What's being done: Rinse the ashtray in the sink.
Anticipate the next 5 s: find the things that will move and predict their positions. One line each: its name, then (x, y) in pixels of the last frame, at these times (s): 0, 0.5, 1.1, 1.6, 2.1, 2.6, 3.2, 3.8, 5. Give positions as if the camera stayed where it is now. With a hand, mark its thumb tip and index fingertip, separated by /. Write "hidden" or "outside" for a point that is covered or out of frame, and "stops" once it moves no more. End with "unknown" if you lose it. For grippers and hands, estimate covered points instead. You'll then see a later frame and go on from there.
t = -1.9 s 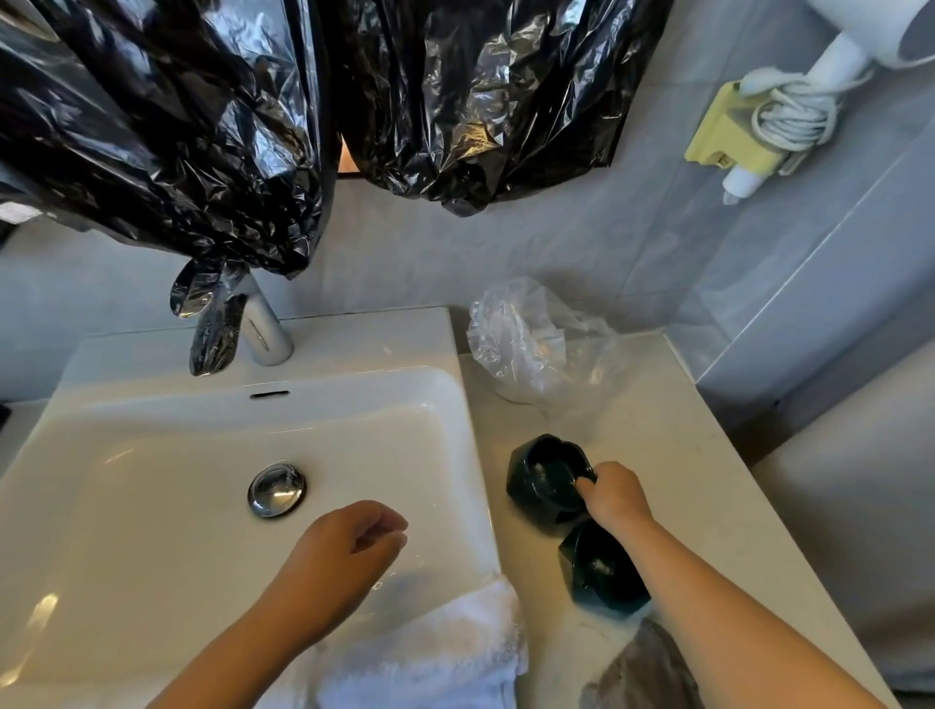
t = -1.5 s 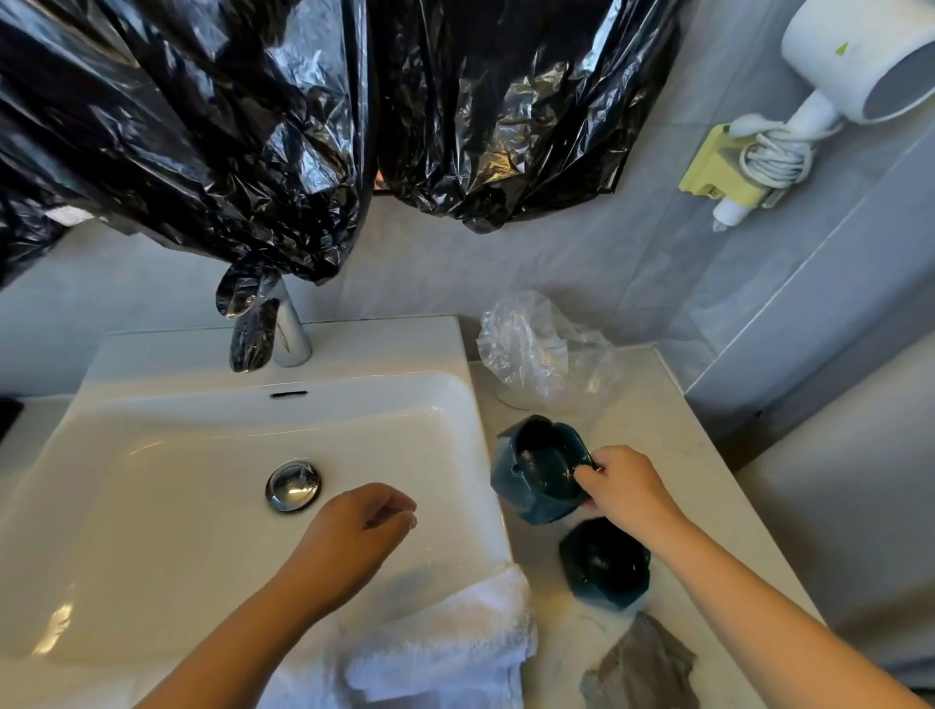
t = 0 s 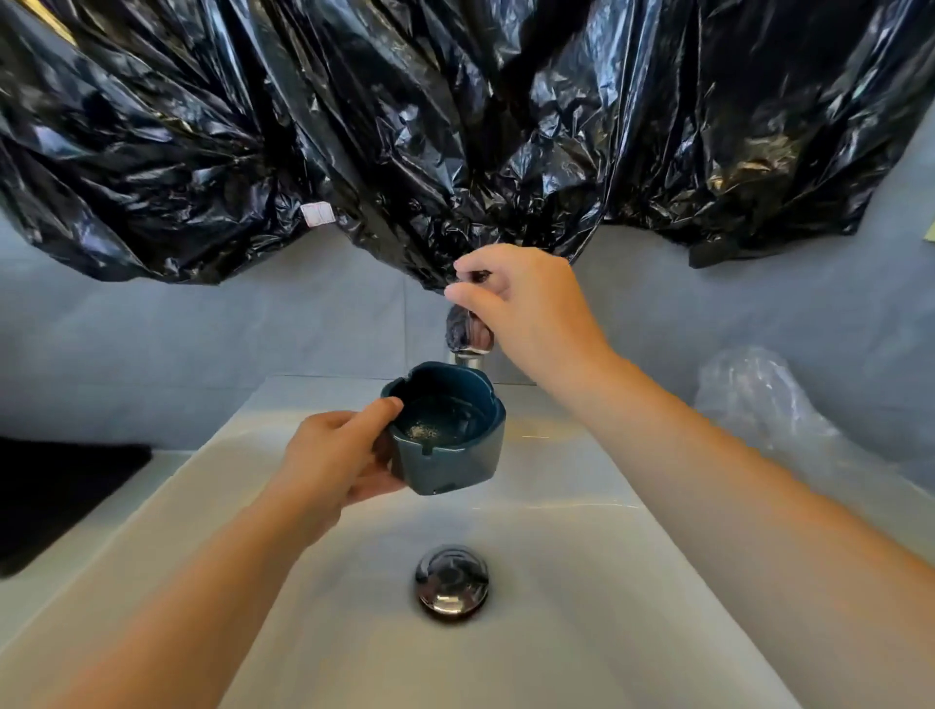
dark teal hexagonal ashtray: (444, 428) (461, 459) (469, 492) (524, 454) (542, 433) (484, 467) (439, 479) (382, 420) (453, 455)
chrome faucet lever: (473, 281) (463, 269) (466, 255) stops
left hand: (401, 405)/(403, 431) (429, 407)/(425, 426) (437, 420)/(437, 456) (385, 386)/(397, 424) (392, 382)/(400, 412) (410, 397)/(408, 462) (438, 412)/(420, 439) (414, 409)/(373, 389) (445, 406)/(442, 427)
right hand: (449, 285)/(455, 274) (456, 233)/(462, 257) (513, 430)/(483, 468) (513, 415)/(538, 357) (531, 410)/(555, 344) (520, 434)/(510, 442) (498, 450)/(482, 502) (508, 436)/(507, 447) (509, 454)/(477, 475)

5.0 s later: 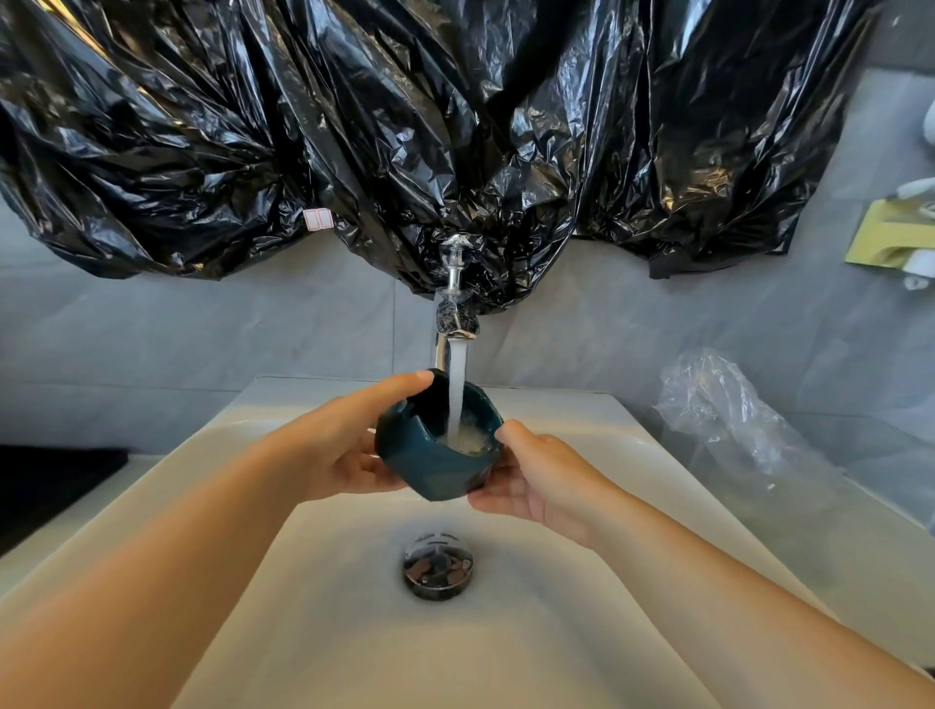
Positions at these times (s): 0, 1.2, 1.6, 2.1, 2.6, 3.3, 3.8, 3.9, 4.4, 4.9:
dark teal hexagonal ashtray: (440, 437) (450, 427) (385, 432) (430, 463) (453, 469) (433, 460) (432, 465) (441, 448) (423, 446) (434, 454)
left hand: (435, 386)/(430, 412) (441, 409)/(420, 420) (419, 407)/(380, 400) (437, 389)/(402, 423) (434, 417)/(420, 458) (435, 395)/(419, 419) (459, 402)/(425, 415) (455, 404)/(424, 415) (448, 397)/(406, 417) (445, 379)/(414, 417)
right hand: (492, 437)/(462, 460) (487, 437)/(468, 444) (479, 435)/(484, 417) (476, 431)/(461, 438) (491, 438)/(481, 463) (474, 440)/(471, 454) (481, 476)/(456, 470) (479, 468)/(458, 459) (474, 446)/(485, 422) (484, 461)/(463, 475)

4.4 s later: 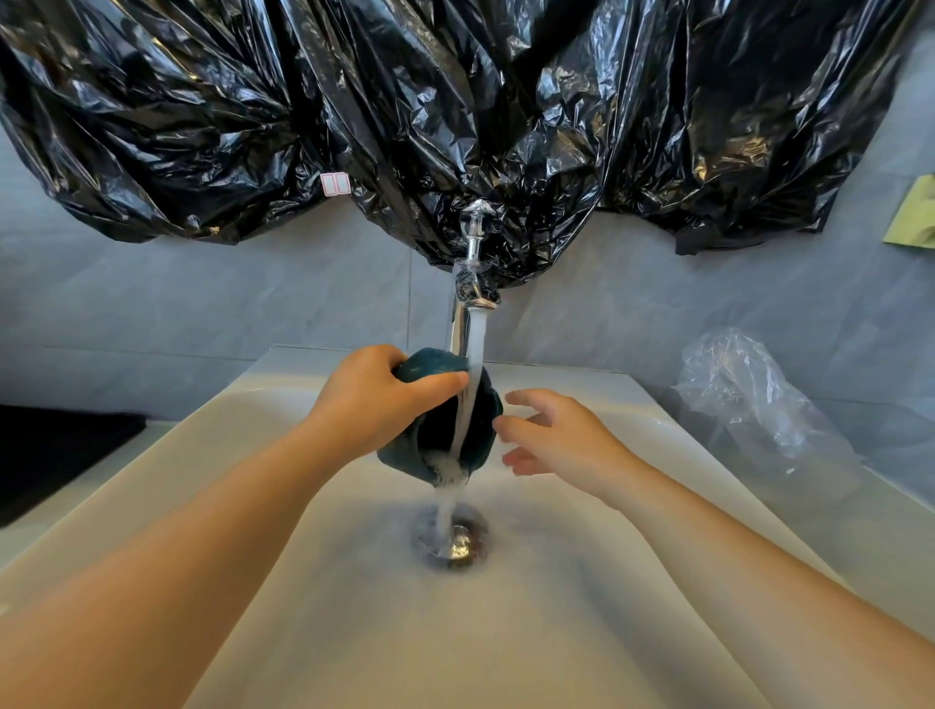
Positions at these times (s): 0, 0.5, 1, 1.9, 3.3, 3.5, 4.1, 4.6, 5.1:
dark teal hexagonal ashtray: (440, 417) (451, 425) (448, 439) (449, 434) (463, 411) (454, 412) (458, 433) (502, 455) (468, 444)
left hand: (467, 368)/(423, 388) (464, 350)/(431, 389) (470, 381)/(429, 402) (464, 374)/(426, 397) (467, 383)/(440, 396) (447, 360)/(432, 391) (430, 398)/(431, 414) (489, 425)/(483, 428) (483, 417)/(482, 426)
right hand: (491, 419)/(502, 396) (500, 435)/(479, 448) (489, 423)/(489, 432) (490, 423)/(491, 429) (486, 442)/(464, 457) (485, 431)/(477, 451) (501, 403)/(496, 436) (507, 400)/(514, 420) (513, 383)/(498, 431)

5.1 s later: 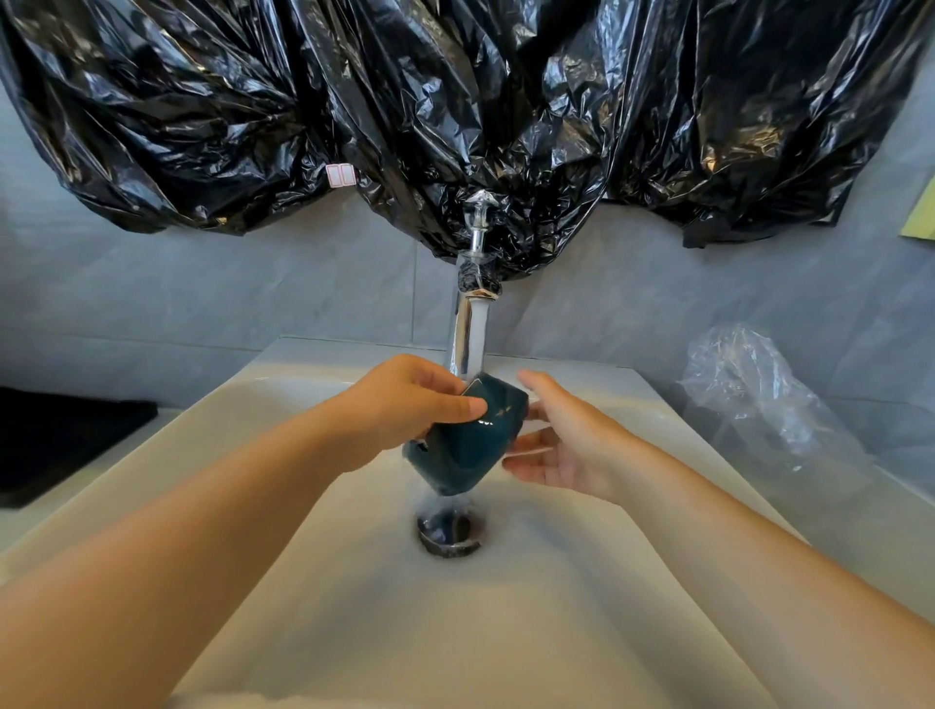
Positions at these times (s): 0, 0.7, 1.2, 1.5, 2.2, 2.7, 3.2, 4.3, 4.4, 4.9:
dark teal hexagonal ashtray: (467, 434) (465, 420) (474, 395) (464, 403) (467, 408) (465, 403) (461, 410) (453, 405) (452, 400) (431, 381)
left hand: (483, 408)/(482, 416) (459, 372)/(461, 391) (471, 366)/(471, 384) (450, 351)/(454, 376) (454, 366)/(463, 384) (456, 362)/(464, 380) (455, 359)/(466, 378) (447, 337)/(462, 362) (443, 339)/(458, 360) (400, 344)/(421, 364)
right hand: (514, 375)/(499, 422) (478, 373)/(469, 394) (510, 345)/(462, 403) (463, 387)/(474, 367) (461, 413)/(480, 359) (495, 356)/(463, 400) (492, 362)/(459, 423) (481, 363)/(475, 363) (494, 357)/(470, 379) (490, 364)/(457, 382)

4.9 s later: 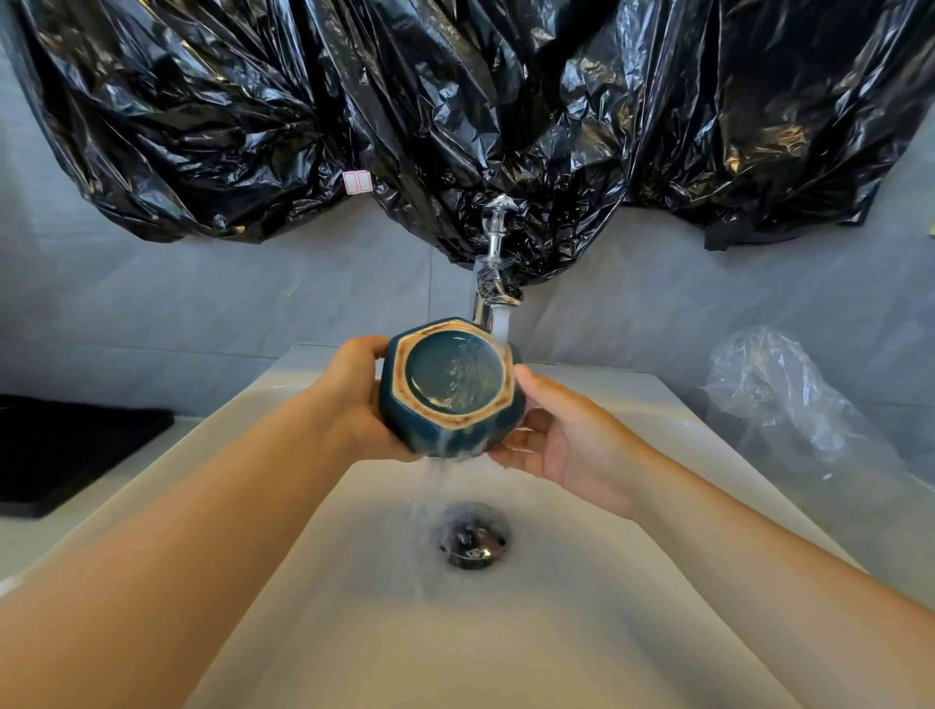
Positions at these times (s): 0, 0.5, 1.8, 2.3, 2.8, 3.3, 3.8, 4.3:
dark teal hexagonal ashtray: (451, 389) (490, 377) (490, 388) (504, 390) (498, 394) (502, 409) (466, 414) (462, 415)
left hand: (419, 352)/(442, 372) (443, 339)/(474, 344) (450, 357)/(473, 360) (492, 347)/(493, 361) (454, 326)/(469, 418) (468, 349)/(457, 408) (440, 348)/(439, 380) (436, 356)/(440, 383)
right hand: (512, 371)/(478, 390) (542, 354)/(516, 388) (531, 350)/(501, 372) (560, 345)/(523, 404) (547, 343)/(546, 430) (552, 368)/(516, 456) (518, 385)/(501, 451) (538, 372)/(521, 409)

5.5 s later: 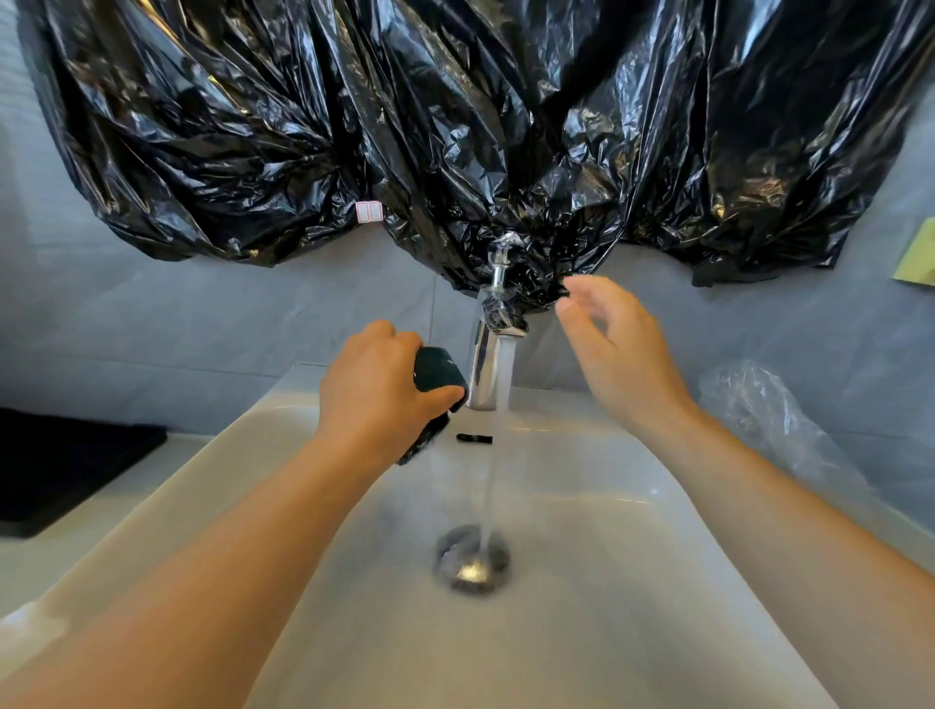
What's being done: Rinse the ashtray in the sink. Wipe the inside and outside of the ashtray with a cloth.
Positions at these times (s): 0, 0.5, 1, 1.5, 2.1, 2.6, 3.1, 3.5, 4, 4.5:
dark teal hexagonal ashtray: (430, 398) (421, 360) (418, 377) (455, 406) (720, 626) outside hidden outside (527, 523) (506, 520)
chrome faucet lever: (504, 253) (503, 256) (504, 283) (504, 291) stops
gray-brown cloth: hidden hidden hidden hidden outside hidden hidden hidden (778, 606) (685, 633)
left hand: (462, 377)/(420, 356) (448, 352)/(405, 327) (445, 346)/(405, 336) (464, 340)/(434, 370) (666, 488)/(644, 566) unknown
right hand: (565, 297)/(562, 272) (503, 247)/(497, 223) (500, 292)/(495, 256) (614, 404)/(610, 363) outside outside outside outside (748, 435)/(747, 479) (702, 669)/(697, 608)

